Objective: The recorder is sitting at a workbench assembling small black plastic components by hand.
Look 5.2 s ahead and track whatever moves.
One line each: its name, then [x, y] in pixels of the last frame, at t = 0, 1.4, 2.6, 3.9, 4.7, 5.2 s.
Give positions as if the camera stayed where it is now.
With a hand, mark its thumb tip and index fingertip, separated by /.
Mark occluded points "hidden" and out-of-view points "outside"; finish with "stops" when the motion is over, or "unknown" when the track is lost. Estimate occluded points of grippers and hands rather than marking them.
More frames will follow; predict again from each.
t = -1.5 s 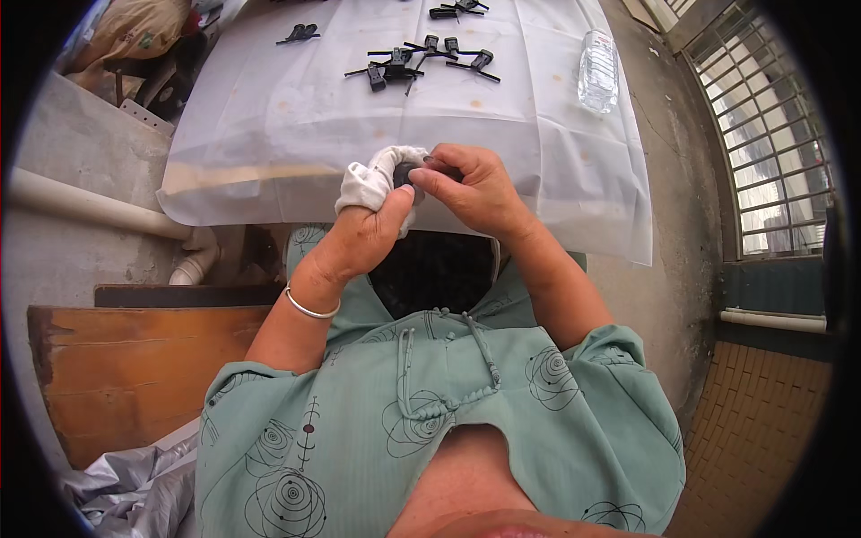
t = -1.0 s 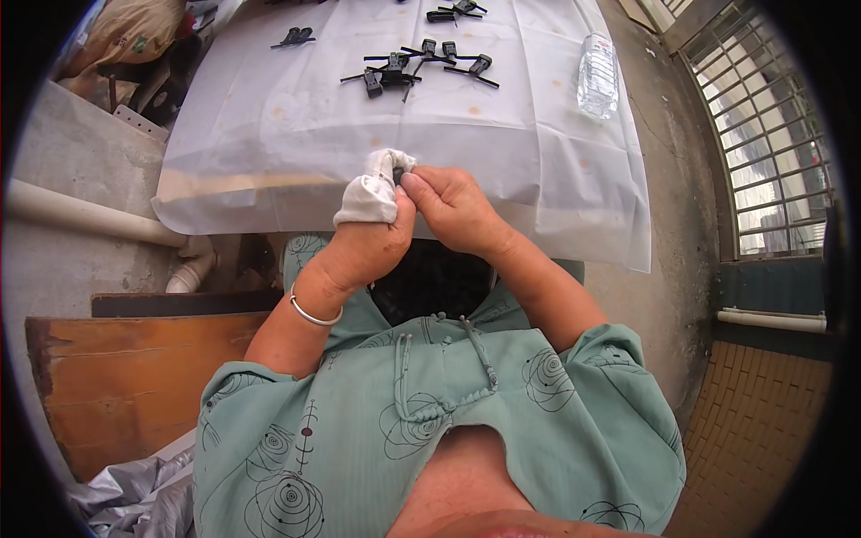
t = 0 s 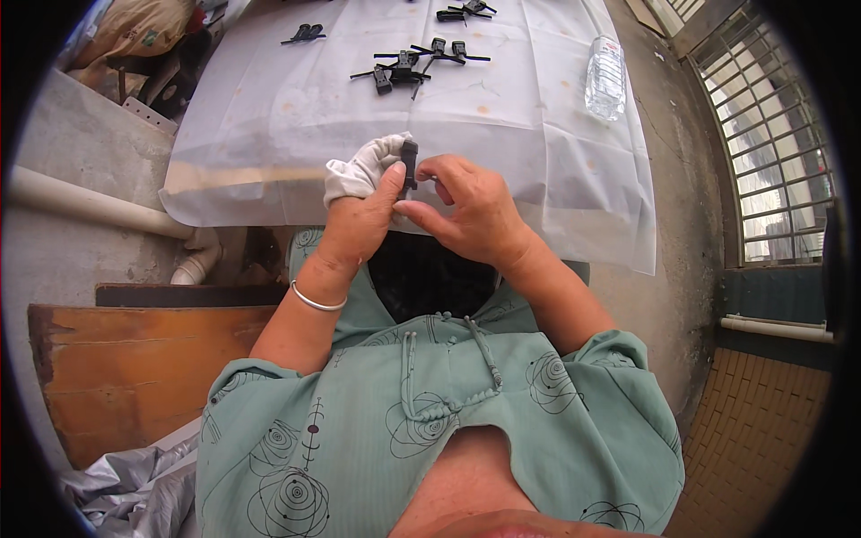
small trimming knife: hidden [443, 187] [435, 98] [425, 160] [441, 178] hidden
black plastic clip: [404, 75] [404, 75] [404, 75] [411, 159] [386, 152] [400, 167]
left hand: [401, 160]/[406, 143] [408, 191]/[415, 155] [412, 227]/[419, 185] [416, 175]/[416, 146] [399, 167]/[403, 135] [408, 177]/[417, 156]
right hand: [410, 190]/[425, 178] [424, 190]/[425, 182] [437, 100]/[437, 96] [432, 157]/[436, 176] [431, 185]/[430, 172] [414, 173]/[421, 184]

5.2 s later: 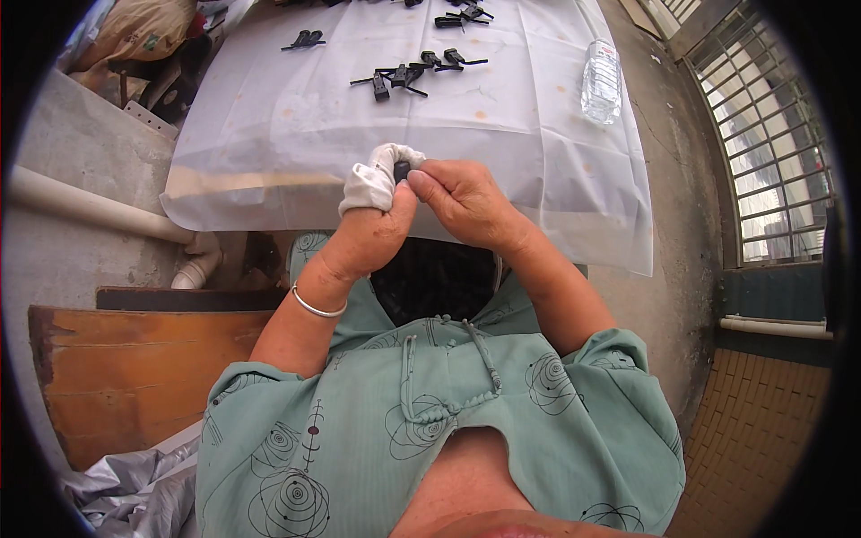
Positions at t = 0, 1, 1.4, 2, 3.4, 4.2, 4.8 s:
black plastic clip: [400, 75] [433, 94] [403, 186] [410, 175] [405, 180] [384, 192] hidden
black plastic clip: [379, 87] [379, 87] [379, 87] [379, 87] [379, 87] [379, 87] [383, 129]
left hand: [408, 181]/[417, 160] [400, 204]/[406, 191] [387, 167]/[414, 167] [406, 176]/[409, 147] [411, 187]/[421, 156] [393, 206]/[398, 183] [361, 180]/[375, 173]
right hand: [414, 177]/[421, 188] [428, 100]/[451, 104] [441, 187]/[422, 163] [414, 179]/[434, 174] [424, 196]/[428, 178] [395, 195]/[404, 209] [393, 137]/[412, 123]

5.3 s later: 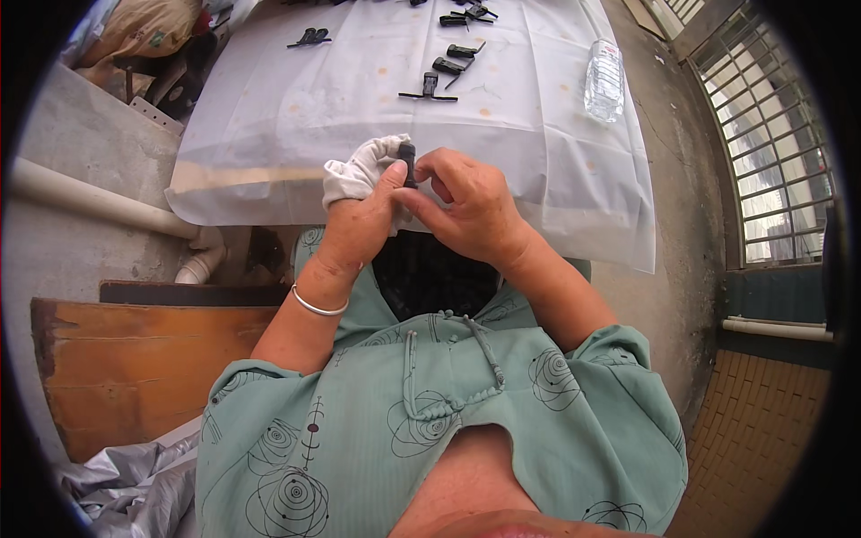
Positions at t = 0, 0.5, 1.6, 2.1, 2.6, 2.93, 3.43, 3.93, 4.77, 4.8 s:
small trimming knife: hidden hidden hidden hidden hidden hidden [453, 90] [423, 161] [438, 174] [439, 174]
black plastic clip: [429, 85] [429, 85] [429, 85] [429, 85] [429, 85] [429, 85] [429, 85] [400, 149] [415, 157] [415, 163]
left hand: [398, 155]/[401, 138] [417, 180]/[413, 150] [409, 174]/[420, 152] [416, 187]/[425, 166] [407, 187]/[413, 166] [402, 180]/[410, 158] [405, 207]/[416, 175] [387, 149]/[393, 133] [417, 170]/[419, 140] [417, 172]/[419, 143]
right hand: [405, 194]/[420, 172] [420, 167]/[424, 182] [424, 181]/[431, 178] [428, 173]/[436, 189] [406, 176]/[415, 190] [406, 170]/[417, 187] [442, 107]/[456, 113] [415, 181]/[416, 169] [421, 158]/[417, 183] [421, 159]/[416, 184]

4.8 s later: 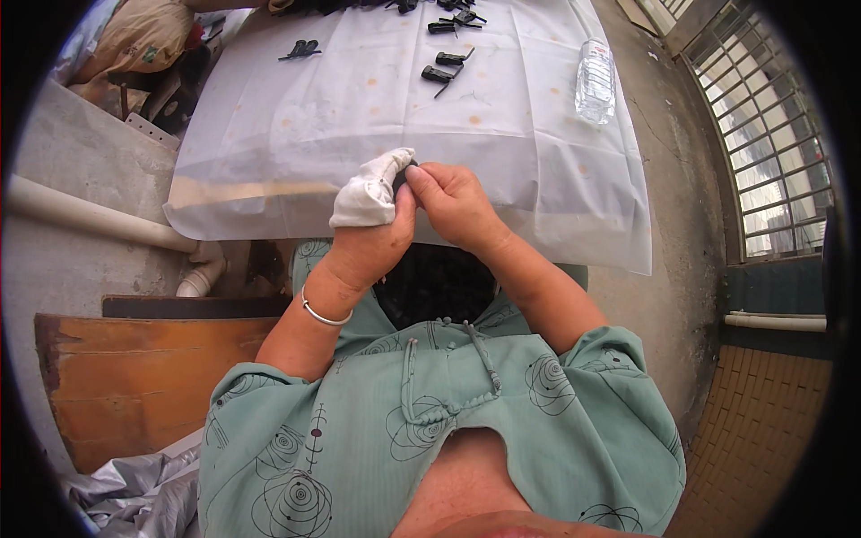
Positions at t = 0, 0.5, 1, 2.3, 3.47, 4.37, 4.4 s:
small trimming knife: [426, 187] [435, 195] [450, 188] [480, 172] hidden [455, 29] [457, 32]
black plastic clip: [404, 175] [381, 166] [401, 188] hidden hidden hidden hidden
heap of black plastic clips: hidden outside outside outside [429, 15] [419, 75] [417, 75]
left hand: [405, 185]/[406, 156] [388, 172]/[392, 146] [411, 211]/[426, 176] [359, 190]/[360, 149] outside [383, 41]/[386, 31] [383, 49]/[386, 38]
right hand: [408, 172]/[405, 196] [427, 203]/[427, 192] [416, 190]/[427, 203] [482, 177]/[489, 193] outside [444, 36]/[438, 38] [444, 43]/[437, 43]

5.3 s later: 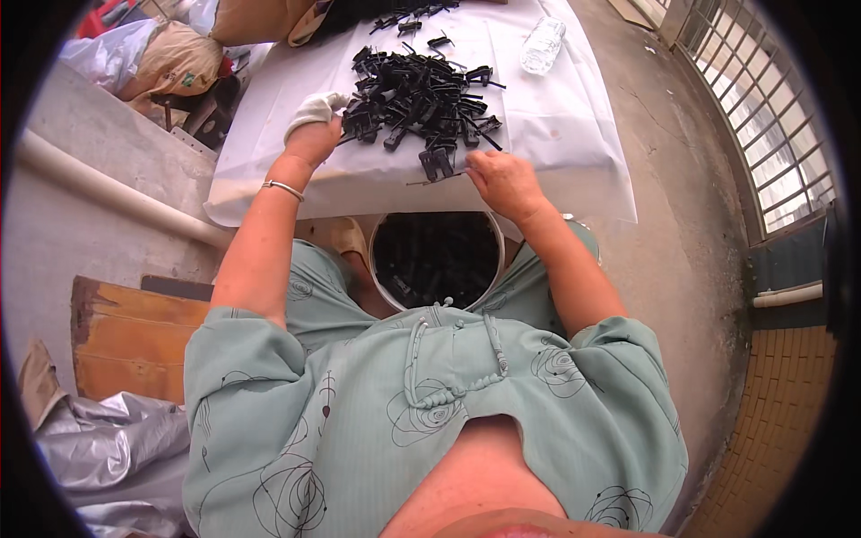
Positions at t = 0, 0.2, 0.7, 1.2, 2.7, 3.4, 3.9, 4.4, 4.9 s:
small trimming knife: [468, 169] [471, 172] hidden hidden [439, 281] hidden hidden [442, 285] [447, 281]
left hand: [338, 110]/[346, 98] [339, 131]/[342, 120] [433, 262]/[437, 248] [451, 307]/[457, 301] [419, 273]/[416, 254] [429, 278]/[428, 257] [427, 285]/[428, 264] [411, 271]/[415, 254] [414, 280]/[425, 262]
right hand: [469, 171]/[473, 161] [471, 176]/[474, 167] [479, 221]/[484, 220] [477, 258]/[477, 250] [428, 284]/[433, 282] [436, 270]/[438, 285] [429, 274]/[433, 294] [433, 288]/[430, 282] [439, 294]/[442, 295]

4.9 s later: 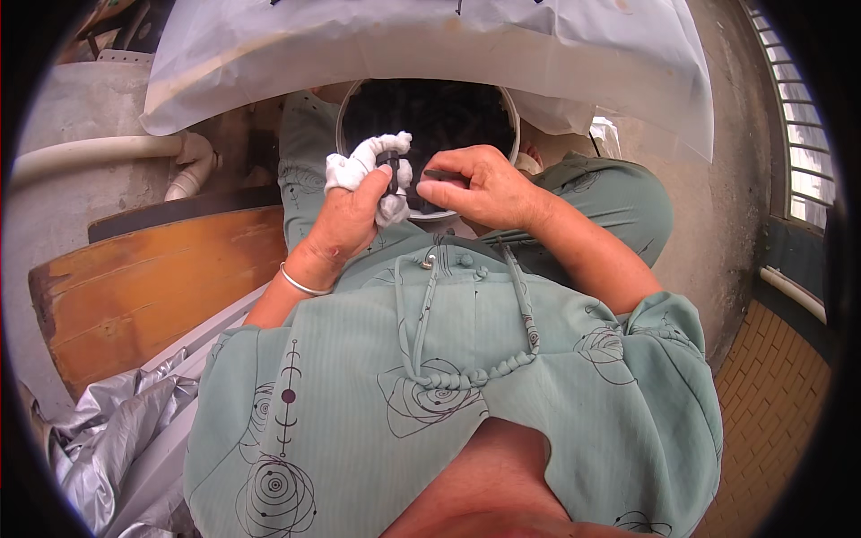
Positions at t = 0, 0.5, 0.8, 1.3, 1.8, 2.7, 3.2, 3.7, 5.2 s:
black plastic clip: [390, 169] [405, 172] [409, 173] [400, 165] [414, 164] hidden hidden hidden hidden
black plastic clip: hidden hidden hidden hidden hidden [361, 67] [376, 28] [377, 57] [374, 56]
left hand: [394, 172]/[410, 146] [414, 183]/[426, 157] [415, 185]/[426, 163] [405, 178]/[420, 157] [414, 175]/[422, 151] [365, 82]/[355, 49] [386, 47]/[388, 16] [386, 67]/[379, 30] [385, 69]/[392, 45]
right hand: [428, 193]/[433, 193] [415, 173]/[430, 183] [415, 170]/[421, 183] [415, 170]/[424, 185] [419, 167]/[425, 180] [384, 99]/[404, 117] [399, 17]/[413, 44] [384, 47]/[392, 69] [386, 56]/[391, 68]

